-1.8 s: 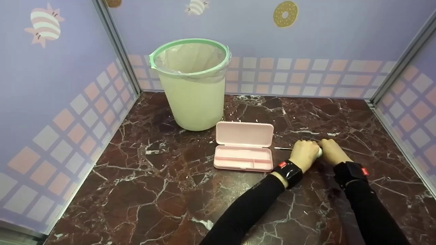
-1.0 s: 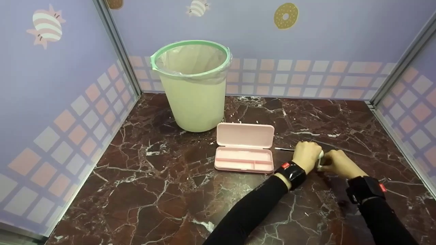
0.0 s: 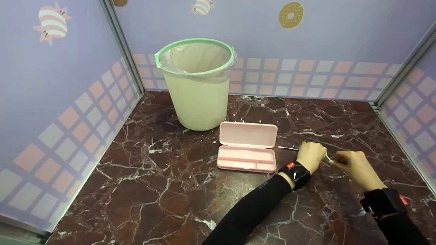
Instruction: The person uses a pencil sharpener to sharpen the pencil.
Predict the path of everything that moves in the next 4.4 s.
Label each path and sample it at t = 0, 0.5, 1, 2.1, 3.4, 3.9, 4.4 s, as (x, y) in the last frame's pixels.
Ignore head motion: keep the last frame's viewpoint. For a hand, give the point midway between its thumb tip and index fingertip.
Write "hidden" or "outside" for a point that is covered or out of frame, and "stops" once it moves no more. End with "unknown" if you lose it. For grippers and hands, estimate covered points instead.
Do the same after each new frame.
right hand: (328, 160) (330, 148) (327, 141) (321, 150) (324, 168) (327, 163) (331, 150)

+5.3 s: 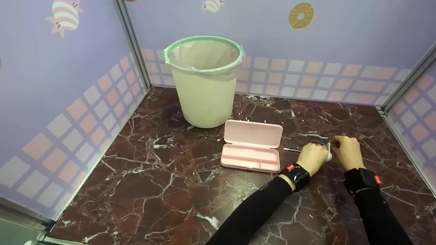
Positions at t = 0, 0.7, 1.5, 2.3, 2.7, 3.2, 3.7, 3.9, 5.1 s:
right hand: (329, 142) (324, 149) (322, 167) (329, 171) (331, 170) (331, 164) (336, 154) (335, 147) (327, 146)

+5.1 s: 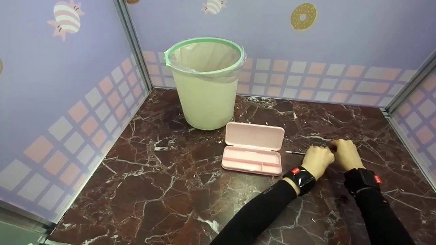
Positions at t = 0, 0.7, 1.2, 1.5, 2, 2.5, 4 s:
right hand: (330, 149) (324, 168) (326, 171) (329, 173) (339, 161) (337, 148) (325, 169)

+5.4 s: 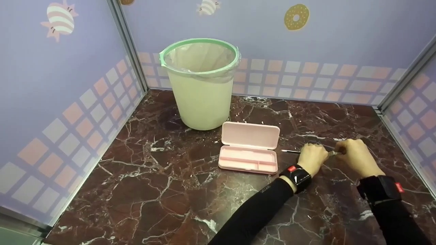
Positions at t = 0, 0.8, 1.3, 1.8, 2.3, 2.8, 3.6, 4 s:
right hand: (334, 153) (329, 142) (327, 141) (325, 142) (322, 147) (321, 152) (321, 165) (327, 170)

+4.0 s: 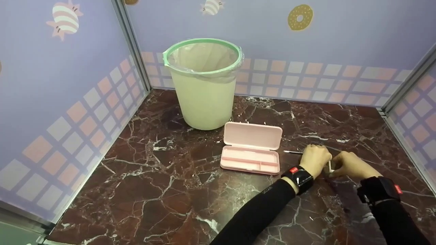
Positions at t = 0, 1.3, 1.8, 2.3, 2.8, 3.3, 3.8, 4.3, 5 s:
right hand: (329, 171) (333, 150) (330, 141) (325, 146) (324, 166) (332, 170) (335, 161) (332, 144) (323, 162)

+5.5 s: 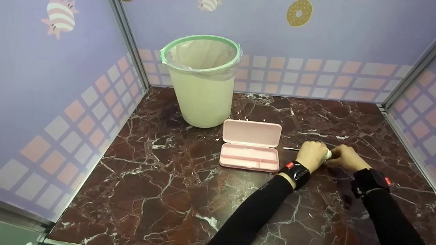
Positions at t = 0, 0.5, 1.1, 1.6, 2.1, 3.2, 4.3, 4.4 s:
pale green hand-crank pencil sharpener: (325, 155) (323, 157) (316, 156) (312, 155) stops
left hand: (318, 151) (315, 154) (308, 149) (296, 146) (298, 145) (291, 146) stops
right hand: (323, 160) (323, 160) (321, 156) (310, 148) stops

